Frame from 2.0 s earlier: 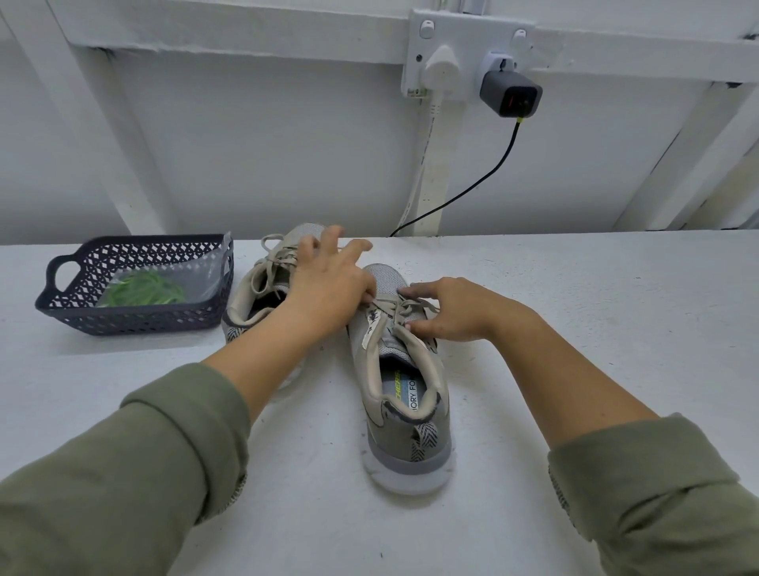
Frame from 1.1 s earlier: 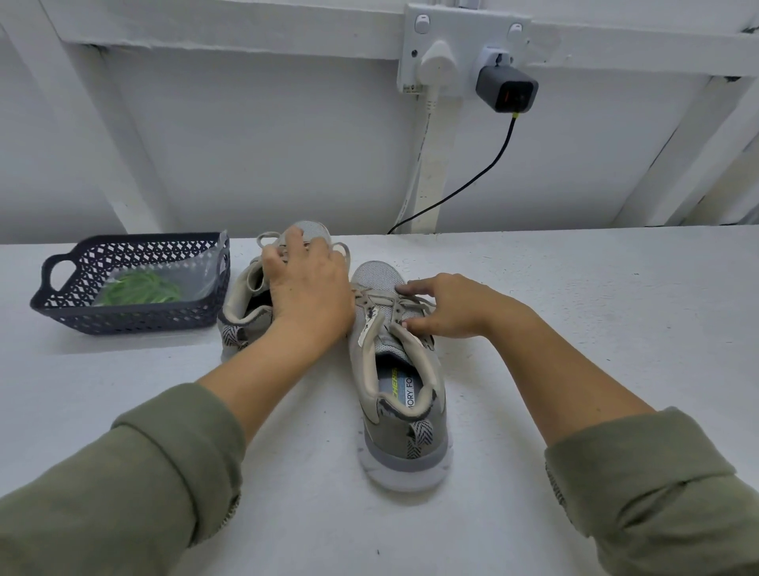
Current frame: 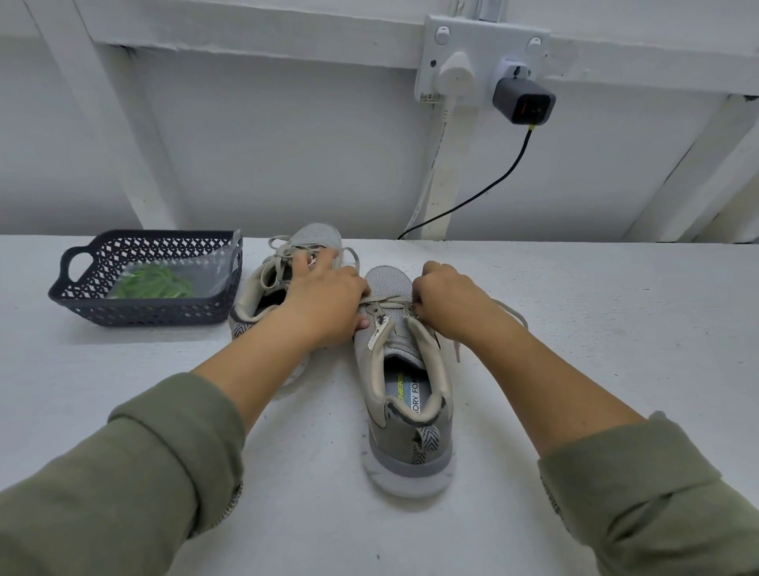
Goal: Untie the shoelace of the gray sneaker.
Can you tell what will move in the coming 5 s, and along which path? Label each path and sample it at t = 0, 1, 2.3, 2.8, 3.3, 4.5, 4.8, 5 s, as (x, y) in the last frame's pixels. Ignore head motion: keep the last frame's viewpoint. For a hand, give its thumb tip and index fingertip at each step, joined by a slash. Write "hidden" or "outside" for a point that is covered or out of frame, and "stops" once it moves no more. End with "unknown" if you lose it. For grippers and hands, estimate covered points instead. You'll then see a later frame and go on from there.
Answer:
gray shoelace: (397, 304) (397, 304) (400, 303) (416, 306) (411, 306) (460, 327) (461, 324) (387, 243)
left hand: (376, 313)/(371, 283) (376, 314)/(369, 285) (376, 315)/(369, 286) (375, 315)/(368, 287) (375, 314)/(369, 285) (415, 280)/(415, 278) (413, 266)/(428, 262) (383, 238)/(401, 222)
right hand: (430, 295)/(426, 292) (427, 295)/(422, 288) (423, 298)/(421, 288) (459, 301)/(454, 286) (424, 296)/(418, 288) (417, 252)/(409, 250) (411, 250)/(404, 249) (391, 277)/(385, 271)

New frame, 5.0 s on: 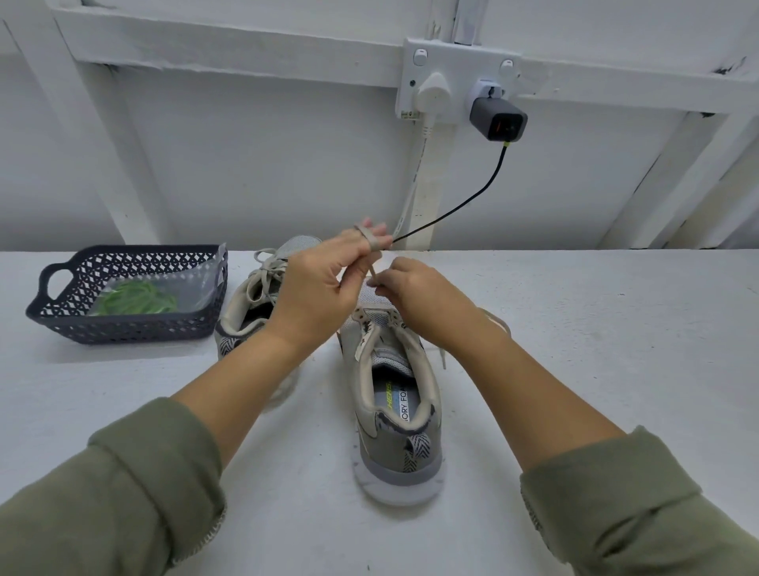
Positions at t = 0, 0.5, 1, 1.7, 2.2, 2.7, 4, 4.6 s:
gray shoelace: (371, 255) (388, 271) (337, 236) (337, 241) (370, 304) (370, 320) (351, 260) (335, 225)
left hand: (367, 251)/(384, 236) (379, 307)/(400, 313) (331, 253)/(353, 245) (329, 263)/(358, 244) (372, 327)/(411, 298) (353, 347)/(374, 341) (353, 271)/(364, 284) (326, 229)/(341, 222)
right hand: (376, 288)/(370, 282) (371, 207)/(370, 213) (362, 282)/(379, 290) (360, 283)/(374, 292) (366, 247)/(373, 252) (358, 241)/(376, 242) (346, 268)/(363, 280) (363, 293)/(375, 303)

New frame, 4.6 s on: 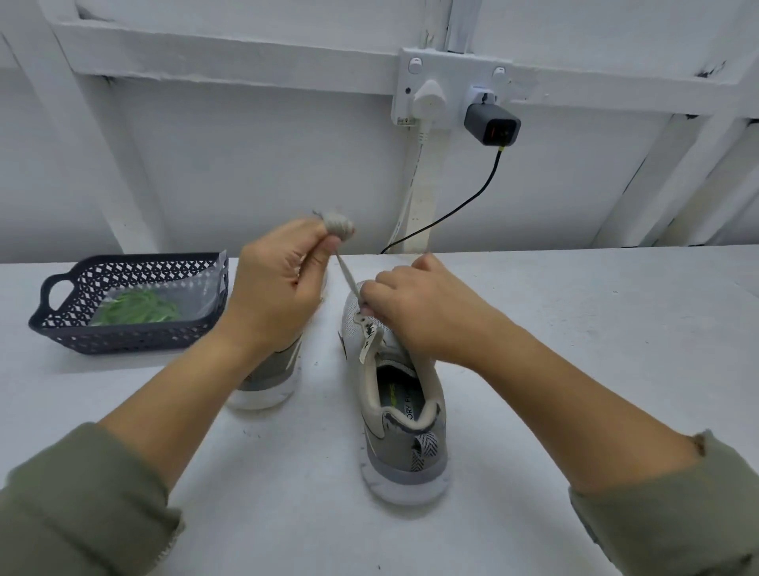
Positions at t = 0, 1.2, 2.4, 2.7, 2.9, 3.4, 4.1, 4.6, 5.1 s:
gray shoelace: (338, 230) (370, 311) (357, 329) (359, 334) (360, 332) (359, 335) (360, 302) (374, 313) (368, 317)
left hand: (330, 235)/(344, 228) (370, 328)/(363, 351) (355, 305)/(360, 340) (353, 323)/(346, 349) (348, 325)/(362, 332) (361, 317)/(371, 319) (352, 286)/(340, 285) (364, 305)/(358, 303) (356, 312)/(366, 303)
right hand: (366, 296)/(378, 306) (398, 242)/(391, 244) (403, 288)/(400, 276) (399, 295)/(403, 288) (407, 297)/(411, 290) (407, 286)/(413, 274) (391, 293)/(394, 273) (387, 294)/(407, 275) (379, 303)/(410, 290)

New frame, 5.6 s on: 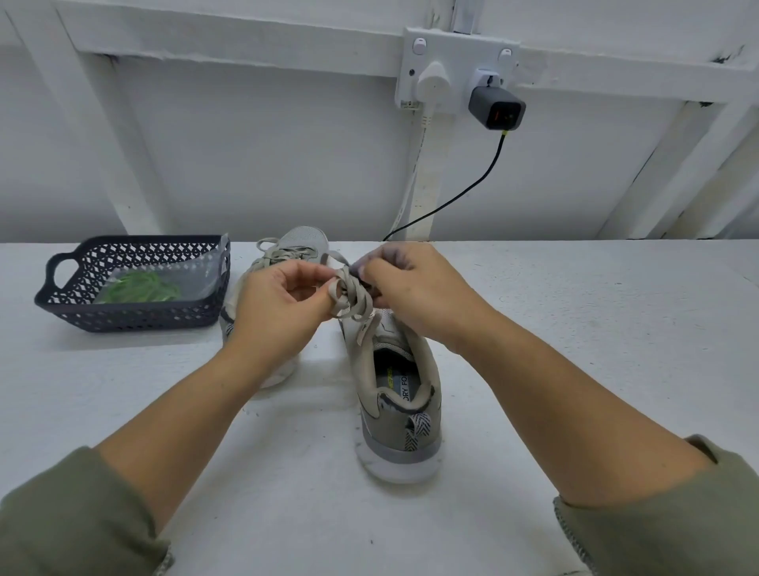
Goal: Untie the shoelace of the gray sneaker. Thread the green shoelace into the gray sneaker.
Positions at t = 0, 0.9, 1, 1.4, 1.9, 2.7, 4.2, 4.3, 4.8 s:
gray shoelace: (350, 296) (63, 327) (38, 339) (47, 389) (46, 395) (57, 388) stops
clear plastic bag of green laces: (167, 280) (167, 280) (167, 280) (167, 280) (167, 280) (159, 279) (375, 223) (401, 231) (360, 290)
green shoelace: (140, 289) (140, 289) (140, 289) (140, 289) (140, 289) (154, 293) (352, 227) (403, 239) hidden
left hand: (340, 285)/(338, 277) (39, 333)/(46, 309) (20, 348)/(19, 325) (16, 392)/(35, 389) (11, 396)/(37, 380) (144, 288)/(148, 267) (315, 229)/(299, 197) (343, 232)/(339, 225) (341, 276)/(341, 286)
right hand: (355, 272)/(348, 282) (69, 306)/(52, 300) (52, 319)/(35, 314) (74, 379)/(57, 384) (66, 377)/(50, 378) (197, 262)/(216, 255) (443, 205)/(441, 215) (418, 219)/(420, 229) (346, 303)/(345, 294)

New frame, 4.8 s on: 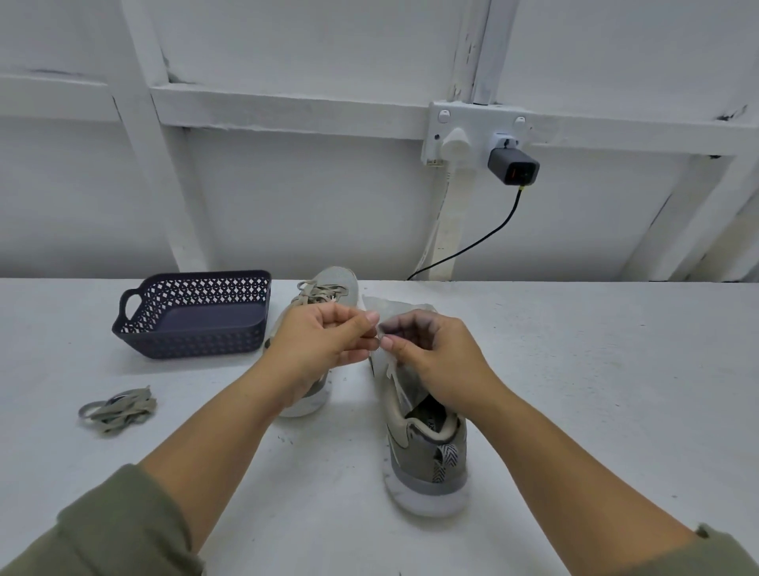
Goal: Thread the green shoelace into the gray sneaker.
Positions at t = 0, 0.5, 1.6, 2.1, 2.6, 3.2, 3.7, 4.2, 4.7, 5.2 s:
clear plastic bag of green laces: (394, 327) (396, 327) (390, 330) (401, 328) (394, 306) (401, 315) (410, 310) (399, 302) (390, 305) (383, 301)
green shoelace: hidden hidden (414, 298) (413, 302) (397, 302) (374, 328) (373, 313) (363, 304) (362, 310) (378, 301)
left hand: (375, 314)/(374, 323) (383, 328)/(381, 330) (362, 311)/(365, 319) (375, 329)/(376, 334) (356, 311)/(355, 314) (329, 305)/(335, 265) (371, 299)/(360, 289) (344, 283)/(345, 246) (339, 299)/(355, 276) (328, 293)/(346, 270)
right hand: (380, 338)/(378, 330) (382, 342)/(383, 326) (402, 321)/(404, 326) (417, 333)/(423, 339) (427, 291)/(418, 284) (440, 329)/(418, 321) (479, 309)/(458, 308) (432, 304)/(418, 293) (385, 306)/(399, 288) (405, 286)/(422, 296)

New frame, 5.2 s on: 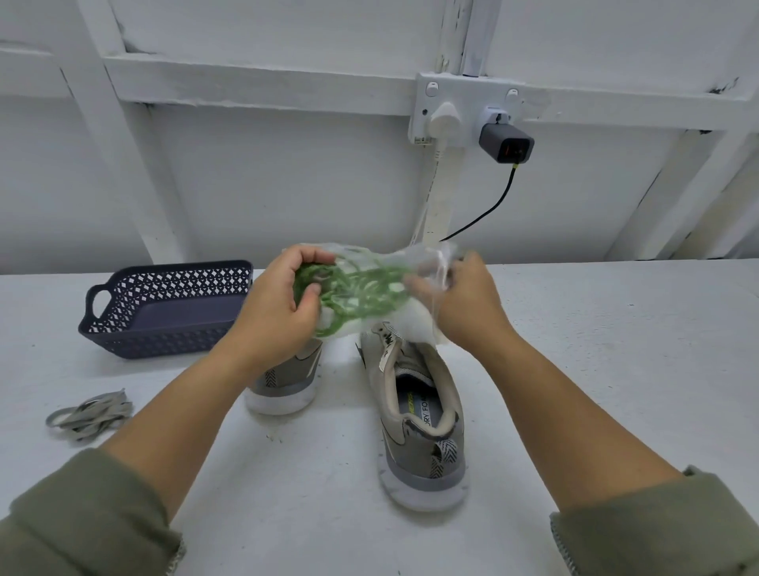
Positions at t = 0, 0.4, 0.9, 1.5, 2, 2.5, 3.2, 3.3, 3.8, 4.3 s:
clear plastic bag of green laces: (374, 292) (342, 276) (271, 270) (231, 226) (243, 218) (235, 237) (105, 178) (137, 219) (181, 284) (184, 303)
green shoelace: (368, 292) (428, 250) (438, 287) (392, 318) (386, 316) (180, 292) stops
left hand: (314, 284)/(333, 258) (278, 281)/(293, 254) (192, 280)/(207, 245) (162, 261)/(149, 222) (172, 260)/(166, 216) (165, 278)/(162, 237) (57, 233)/(44, 195) (60, 252)/(73, 217) (111, 276)/(149, 265) (143, 291)/(145, 285)
right hand: (396, 275)/(414, 285) (461, 242)/(454, 249) (484, 276)/(472, 271) (430, 314)/(429, 296) (360, 188)/(347, 191) (317, 225)/(328, 214) (172, 127)/(169, 114) (206, 194)/(202, 189) (240, 271)/(232, 269) (200, 302)/(235, 308)

